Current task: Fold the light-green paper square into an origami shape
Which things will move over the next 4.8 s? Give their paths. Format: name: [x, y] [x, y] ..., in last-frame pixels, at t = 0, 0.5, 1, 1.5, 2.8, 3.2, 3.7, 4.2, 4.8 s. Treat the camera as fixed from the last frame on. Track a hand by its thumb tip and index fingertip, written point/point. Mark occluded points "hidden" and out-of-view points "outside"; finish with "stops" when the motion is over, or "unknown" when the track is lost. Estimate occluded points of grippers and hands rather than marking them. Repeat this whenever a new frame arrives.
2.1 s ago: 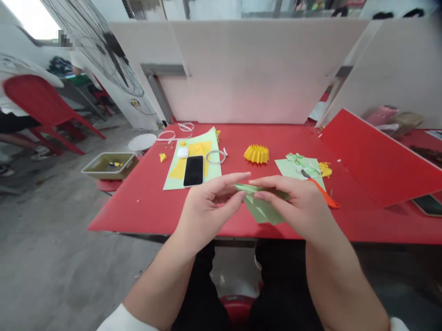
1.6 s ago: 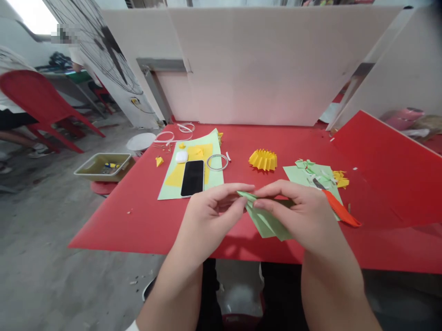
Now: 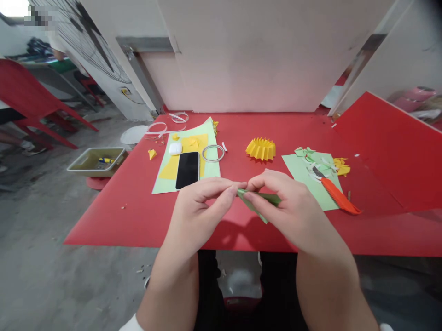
folded light-green origami paper: [262, 202] [263, 205] [262, 201] [262, 198] [265, 167] [269, 171] [287, 167] [289, 165] [261, 162]
left hand: [237, 189]/[246, 187] [240, 186]/[243, 192] [242, 187]/[240, 187] [246, 188]/[245, 189] [253, 179]/[255, 184] [252, 181]/[249, 192] [252, 184]/[253, 191] [244, 178]/[249, 178] [257, 185]/[252, 167]
right hand: [250, 194]/[250, 201] [253, 194]/[254, 203] [254, 193]/[256, 203] [254, 190]/[257, 199] [264, 165]/[262, 161] [266, 163]/[267, 162] [296, 150]/[296, 152] [302, 149]/[301, 152] [265, 169]/[265, 159]

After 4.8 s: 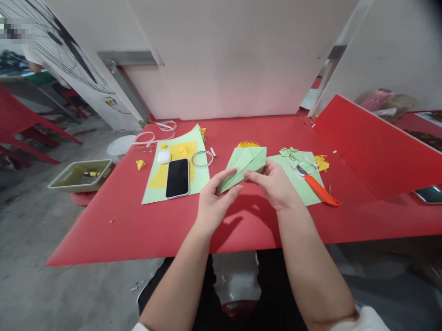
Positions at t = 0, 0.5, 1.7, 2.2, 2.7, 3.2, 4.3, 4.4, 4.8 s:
folded light-green origami paper: [243, 165] [246, 167] [259, 164] [239, 185] [244, 179] [256, 169] [242, 186] [238, 186] [226, 186]
left hand: [241, 186]/[236, 171] [237, 184]/[235, 172] [239, 190]/[244, 174] [235, 183]/[233, 167] [237, 186]/[236, 168] [247, 200]/[250, 179] [225, 185]/[225, 176] [219, 179]/[218, 168] [210, 172]/[207, 163]
right hand: [247, 171]/[247, 162] [244, 170]/[243, 163] [258, 159]/[257, 158] [235, 177]/[233, 172] [240, 172]/[238, 169] [257, 161]/[256, 162] [248, 172]/[247, 167] [246, 173]/[245, 168] [238, 186]/[229, 170]

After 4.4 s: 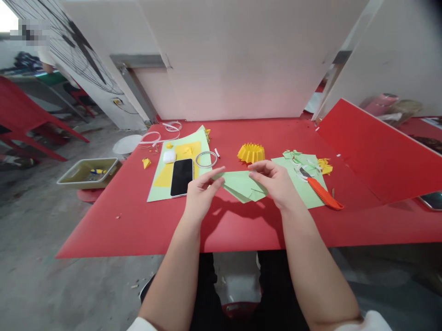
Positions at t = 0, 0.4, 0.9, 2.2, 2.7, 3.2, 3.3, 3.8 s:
folded light-green origami paper: [242, 186] [231, 185] [236, 180] [244, 168] [244, 169] [237, 178] stops
left hand: [224, 179]/[223, 168] [215, 172]/[213, 163] [232, 179]/[215, 156] [231, 177]/[226, 176] [229, 178]/[229, 167] [234, 185]/[229, 181] [235, 188]/[229, 185] [236, 186]/[232, 188]
right hand: [250, 173]/[249, 169] [242, 186]/[234, 170] [251, 176]/[244, 166] [247, 170]/[253, 158] [244, 175]/[250, 155] [241, 179]/[256, 150] [242, 179]/[255, 150] [241, 178]/[243, 161]

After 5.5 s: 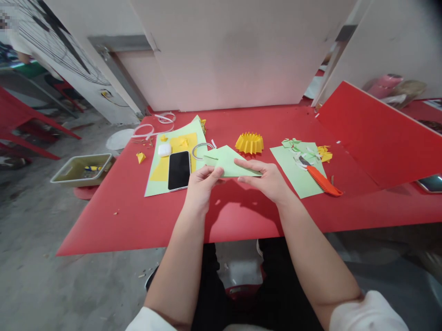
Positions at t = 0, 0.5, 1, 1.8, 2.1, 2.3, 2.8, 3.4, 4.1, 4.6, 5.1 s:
folded light-green origami paper: [227, 164] [227, 165] [228, 165] [231, 170] [233, 171] [234, 183] [234, 181] [239, 188] stops
left hand: [223, 168]/[223, 172] [222, 168]/[221, 174] [227, 177]/[227, 184] [224, 181]/[225, 189] [234, 197]/[210, 158] [240, 207]/[232, 161] [229, 200]/[230, 190] [246, 199]/[242, 189] [243, 188]/[238, 186] [236, 189]/[232, 189] [232, 191]/[230, 192]
right hand: [238, 180]/[235, 160] [239, 178]/[235, 163] [241, 180]/[236, 162] [246, 185]/[242, 168] [255, 188]/[248, 174] [255, 192]/[245, 182] [254, 194]/[244, 189] [250, 189]/[249, 188] [257, 180]/[257, 179] [269, 175]/[267, 177] [267, 179]/[264, 180]

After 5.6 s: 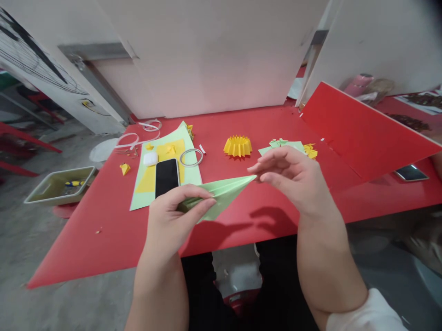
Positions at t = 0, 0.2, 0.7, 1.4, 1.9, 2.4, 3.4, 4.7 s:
folded light-green origami paper: [220, 195] [221, 195] [221, 198] [228, 197] [222, 193] [224, 192] [221, 199] [224, 214]
left hand: [210, 199]/[208, 200] [212, 200]/[209, 200] [214, 201]/[211, 204] [229, 203]/[229, 203] [219, 185]/[215, 186] [220, 186]/[221, 181] [217, 184]/[212, 186] [216, 184]/[210, 169]
right hand: [259, 177]/[260, 166] [246, 185]/[254, 172] [257, 187]/[251, 188] [250, 190]/[244, 196] [234, 181]/[231, 171] [226, 180]/[219, 180] [222, 188]/[218, 194] [220, 190]/[221, 199]

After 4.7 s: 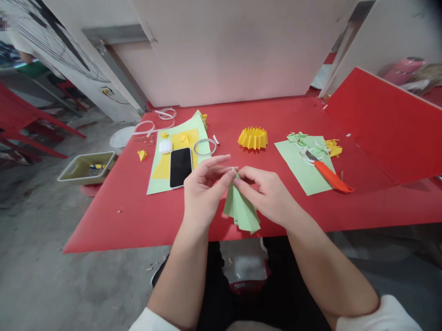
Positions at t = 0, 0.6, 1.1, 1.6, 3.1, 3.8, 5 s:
folded light-green origami paper: [241, 205] [246, 205] [247, 202] [244, 188] [264, 152] [251, 162] [242, 162]
left hand: [234, 174]/[229, 158] [231, 170]/[222, 151] [234, 171]/[222, 148] [228, 169]/[218, 150] [250, 175]/[250, 178] [249, 176]/[249, 179] [247, 176]/[246, 173]
right hand: [237, 180]/[237, 191] [237, 181]/[240, 190] [236, 182]/[241, 189] [239, 185]/[243, 188] [254, 158]/[254, 155] [246, 162]/[248, 164] [251, 168]/[259, 130]

